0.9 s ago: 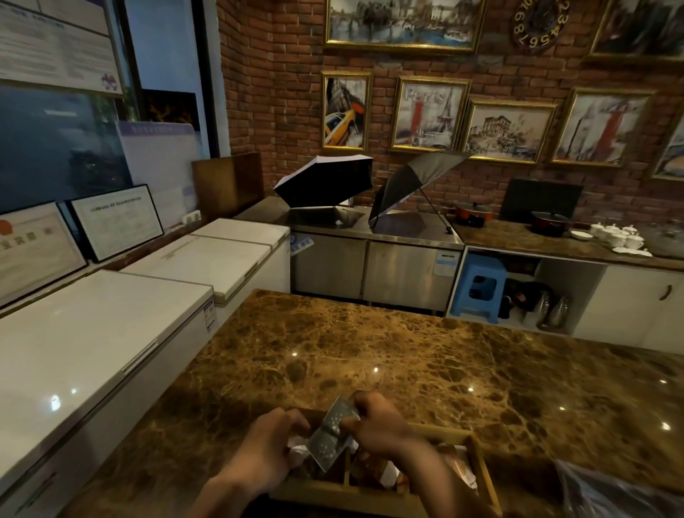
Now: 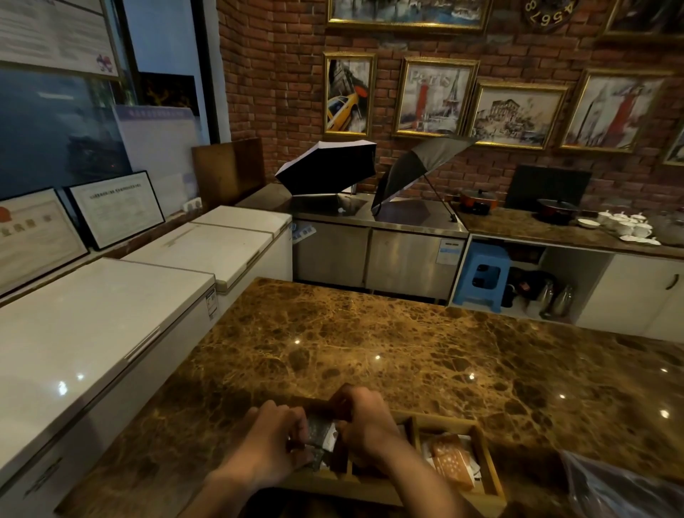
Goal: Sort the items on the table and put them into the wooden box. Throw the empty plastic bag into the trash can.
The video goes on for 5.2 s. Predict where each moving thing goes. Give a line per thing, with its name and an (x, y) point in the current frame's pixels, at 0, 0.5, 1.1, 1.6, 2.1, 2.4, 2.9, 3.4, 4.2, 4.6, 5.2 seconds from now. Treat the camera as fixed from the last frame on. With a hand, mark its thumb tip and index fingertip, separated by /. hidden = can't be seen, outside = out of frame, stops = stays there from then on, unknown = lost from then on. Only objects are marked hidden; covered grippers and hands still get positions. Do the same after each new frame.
clear plastic bag: (628, 491) (628, 491) (628, 491) (628, 491) (628, 491) (637, 513) (611, 508) (625, 431) (602, 264) (460, 255) outside
left hand: (316, 452)/(304, 437) (326, 445)/(333, 433) (361, 420)/(349, 377) (474, 448)/(440, 382) outside/(605, 434) outside/(633, 466) outside/(631, 498) (644, 483)/(641, 412) (615, 299)/(626, 227) (443, 303)/(444, 230) outside
right hand: (338, 419)/(330, 396) (354, 410)/(349, 397) (428, 421)/(437, 398) (570, 481)/(583, 432) outside outside outside outside outside (619, 292)/(595, 273) (38, 348)/(9, 322)

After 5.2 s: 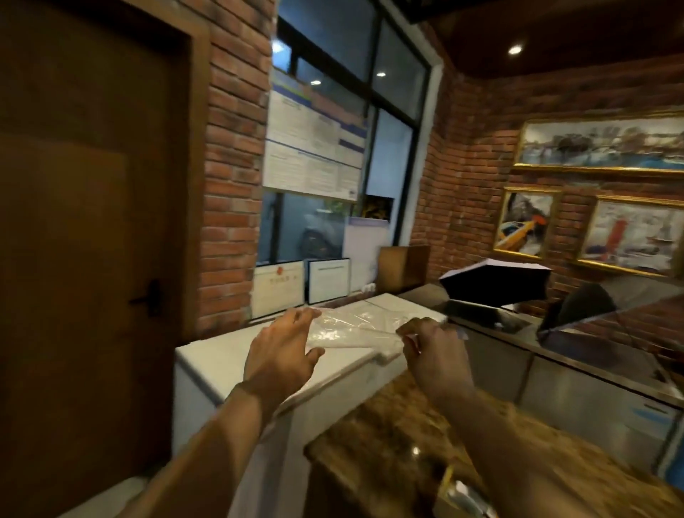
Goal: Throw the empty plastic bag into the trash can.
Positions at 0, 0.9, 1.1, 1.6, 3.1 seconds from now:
clear plastic bag: (356, 330) (178, 403) (174, 425) outside outside
left hand: (325, 345)/(321, 309) (146, 448)/(118, 399) (144, 472)/(116, 425) outside outside
right hand: (407, 339)/(398, 327) (240, 381)/(227, 374) (237, 398)/(224, 391) (230, 502)/(216, 502) outside

